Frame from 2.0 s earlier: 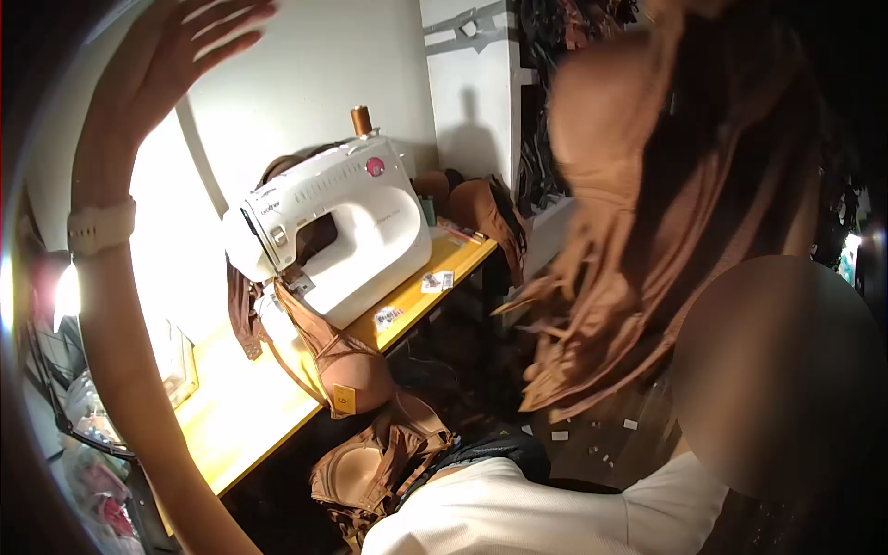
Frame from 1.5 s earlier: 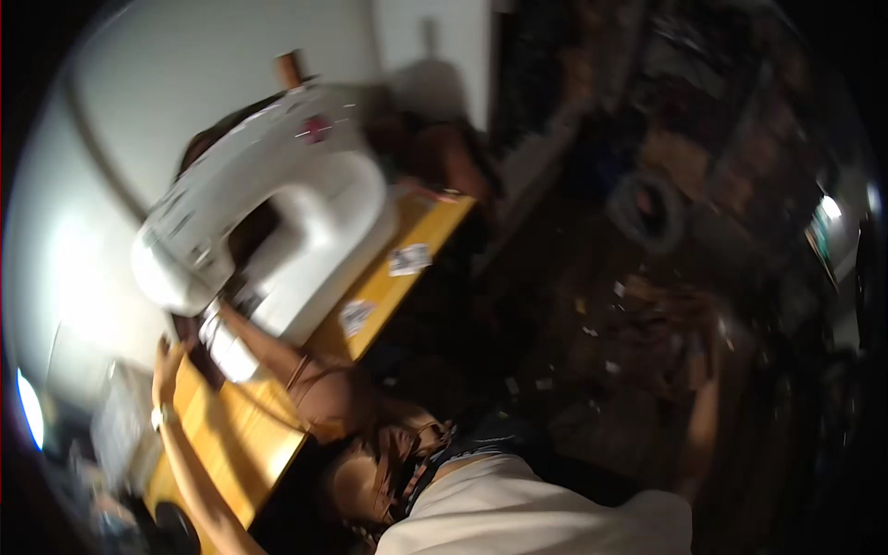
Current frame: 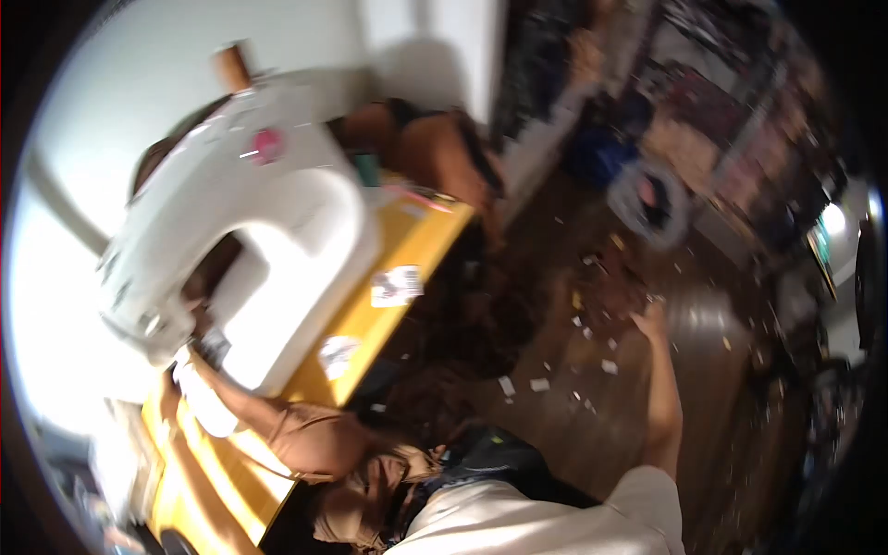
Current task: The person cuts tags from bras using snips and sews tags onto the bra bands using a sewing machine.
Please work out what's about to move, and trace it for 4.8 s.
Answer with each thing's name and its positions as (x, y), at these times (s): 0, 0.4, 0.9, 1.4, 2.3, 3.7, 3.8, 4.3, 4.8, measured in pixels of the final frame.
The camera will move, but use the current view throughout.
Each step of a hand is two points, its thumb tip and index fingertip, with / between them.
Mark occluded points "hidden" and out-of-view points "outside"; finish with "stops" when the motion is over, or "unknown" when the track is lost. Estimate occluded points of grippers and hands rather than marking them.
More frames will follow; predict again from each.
bunch of mauve-brown bras: (160, 160) (123, 264) (116, 410) (137, 442) (174, 510) (182, 496) (184, 508) stops
metal thread snips: hidden hidden (136, 406) (176, 492) outside outside hidden hidden hidden
left hand: (163, 359)/(170, 352) (138, 313)/(149, 314) (145, 456)/(146, 441) (220, 520)/(217, 500) outside outside outside outside outside
right hand: (628, 316)/(649, 299) (548, 225)/(560, 206) (147, 436)/(149, 408) (145, 460)/(135, 448) outside outside outside outside outside

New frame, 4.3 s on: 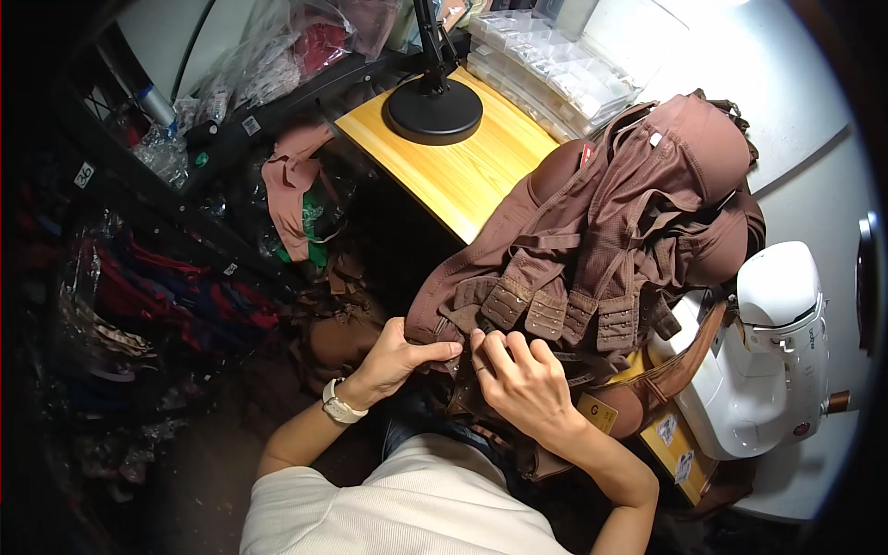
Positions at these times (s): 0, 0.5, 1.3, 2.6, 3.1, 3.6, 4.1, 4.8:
bunch of mauve-brown bras: (610, 233) (614, 228) (619, 220) stops
metal thread snips: hidden hidden (472, 341) (535, 327) (540, 326) hidden hidden hidden
left hand: (458, 350)/(463, 332) (465, 340)/(472, 328) (455, 320)/(476, 330) (470, 320)/(480, 321) (488, 294)/(498, 295) (494, 303)/(502, 287) (489, 293)/(499, 282) (512, 316)/(513, 301)
right hand: (493, 364)/(480, 332) (496, 360)/(490, 329) (505, 326)/(500, 309) (557, 357)/(555, 322) (547, 341)/(558, 311) (542, 346)/(541, 310) (536, 340)/(538, 314) (560, 341)/(561, 310)

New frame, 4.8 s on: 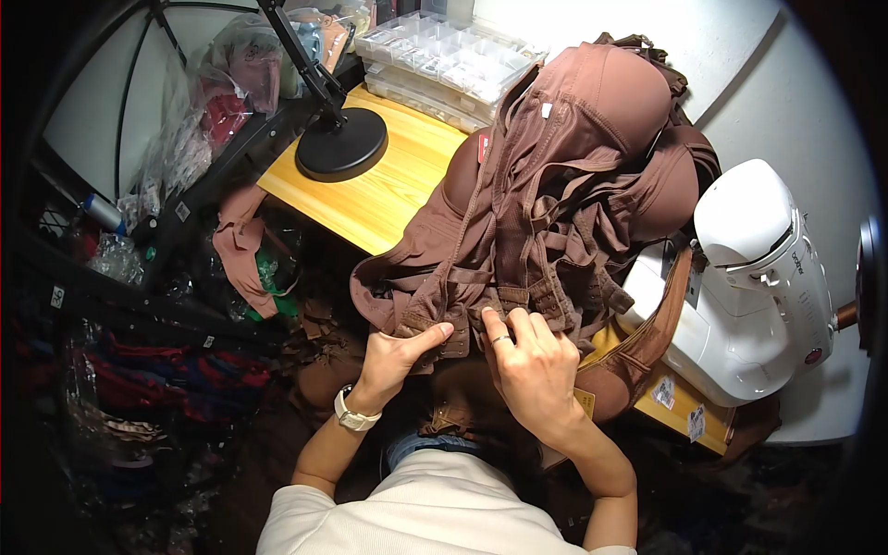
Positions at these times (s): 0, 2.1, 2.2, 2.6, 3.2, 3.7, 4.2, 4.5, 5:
bunch of mauve-brown bras: (541, 197) hidden (582, 190) (564, 187) (550, 188) (558, 185) (562, 183) (552, 186) (554, 185)
metal thread snips: hidden hidden hidden (427, 374) (477, 354) (523, 334) (537, 324) (503, 339) (556, 323)

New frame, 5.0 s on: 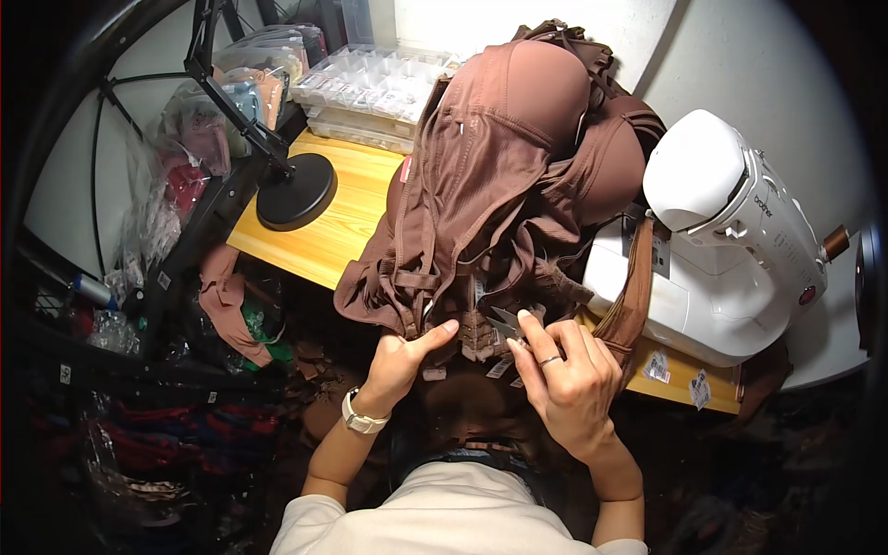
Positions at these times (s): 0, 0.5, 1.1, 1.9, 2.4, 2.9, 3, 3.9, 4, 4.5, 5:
bunch of mauve-brown bras: (488, 191) (488, 193) (503, 191) (504, 188) (508, 183) (506, 187) (501, 187) (514, 185) stops
metal thread snips: (508, 326) (472, 348) (513, 342) (480, 335) (498, 348) (405, 384) (433, 370) (512, 329) (543, 316) (566, 310) (569, 304)
left hand: (452, 326)/(453, 311) (424, 351)/(426, 327) (444, 340)/(444, 335) (440, 318)/(448, 306) (437, 306)/(451, 318) (431, 320)/(440, 316) (437, 311)/(446, 309) (460, 315)/(474, 304) (467, 310)/(480, 300) stops
right hand: (520, 345)/(528, 317) (478, 353)/(482, 324) (513, 346)/(520, 322) (506, 334)/(506, 309) (525, 343)/(528, 319) (430, 365)/(433, 342) (442, 380)/(454, 333) (521, 332)/(529, 309) (552, 333)/(566, 313) (566, 329)/(579, 301) (565, 318)/(584, 296)

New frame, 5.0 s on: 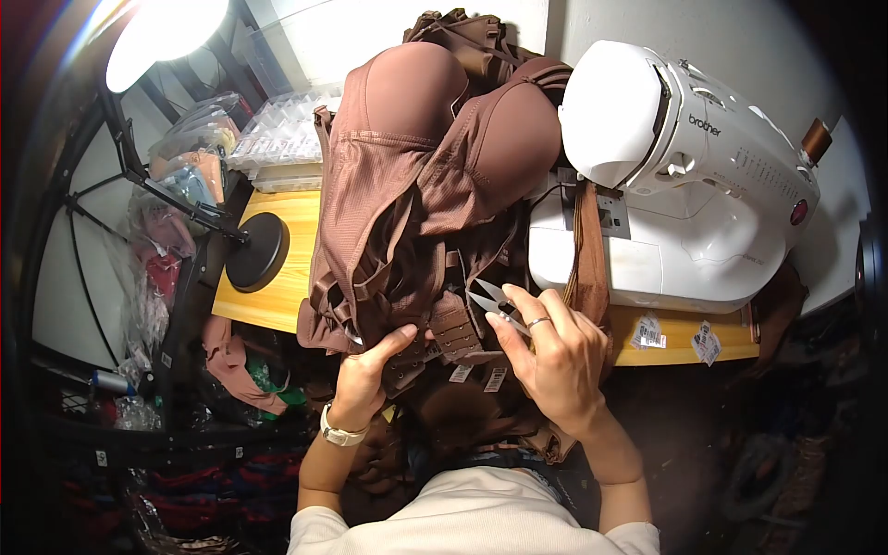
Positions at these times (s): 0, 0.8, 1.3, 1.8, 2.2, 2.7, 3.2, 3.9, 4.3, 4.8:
bunch of mauve-brown bras: (423, 194) (402, 189) (415, 177) (416, 174) (397, 210) (395, 207) (396, 206) (400, 205) stops
metal thread snips: (497, 304) (498, 326) (377, 314) (449, 341) (460, 416) (399, 333) (397, 331) (441, 411) (385, 400) (425, 348)
left hand: (407, 331)/(417, 315) (266, 320)/(281, 322) (360, 287)/(373, 285) (299, 272)/(314, 266) (350, 378)/(345, 345) (338, 337)/(341, 320) (343, 331)/(342, 307) (373, 329)/(366, 307) (410, 348)/(402, 327) (381, 334)/(378, 312)
right hand: (496, 320)/(511, 292) (456, 332)/(486, 307) (387, 308)/(391, 285) (451, 346)/(460, 318) (457, 432)/(464, 396) (406, 352)/(413, 322) (400, 347)/(412, 323) (446, 380)/(458, 380) (406, 382)/(410, 380) (428, 369)/(443, 340)

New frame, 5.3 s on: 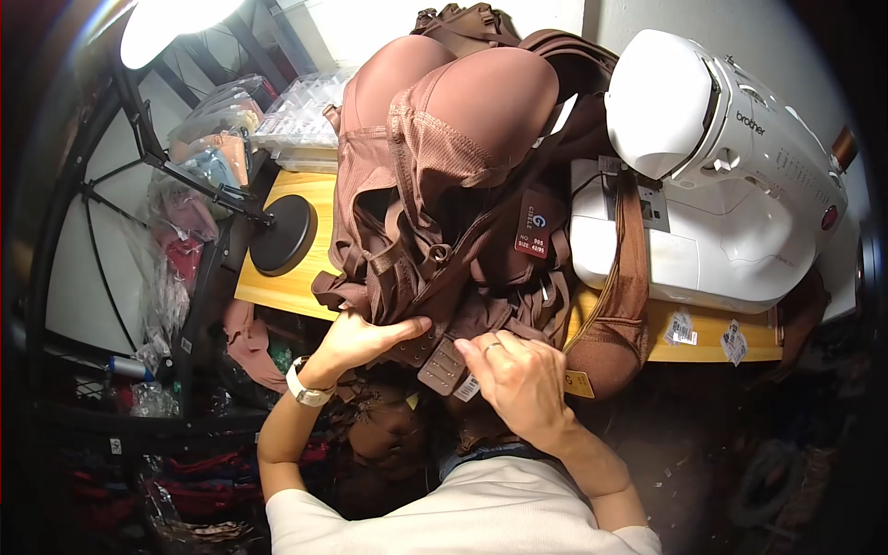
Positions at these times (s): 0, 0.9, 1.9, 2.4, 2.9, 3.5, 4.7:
bunch of mauve-brown bras: (444, 191) (446, 191) (447, 198) (447, 197) (449, 194) (453, 218) (464, 222)
metal thread snips: (476, 325) (492, 306) (499, 368) (496, 369) (514, 356) (570, 383) (535, 406)
left hand: (421, 328)/(425, 290) (429, 336)/(433, 312) (447, 340)/(439, 317) (454, 341)/(444, 312) (438, 337)/(434, 324) (452, 378)/(462, 374) (448, 379)/(458, 370)
right hand: (462, 354)/(485, 357) (486, 318)/(504, 307) (490, 374)/(511, 360) (484, 371)/(509, 365) (498, 385)/(524, 349) (560, 384)/(571, 368) (533, 415)/(549, 402)

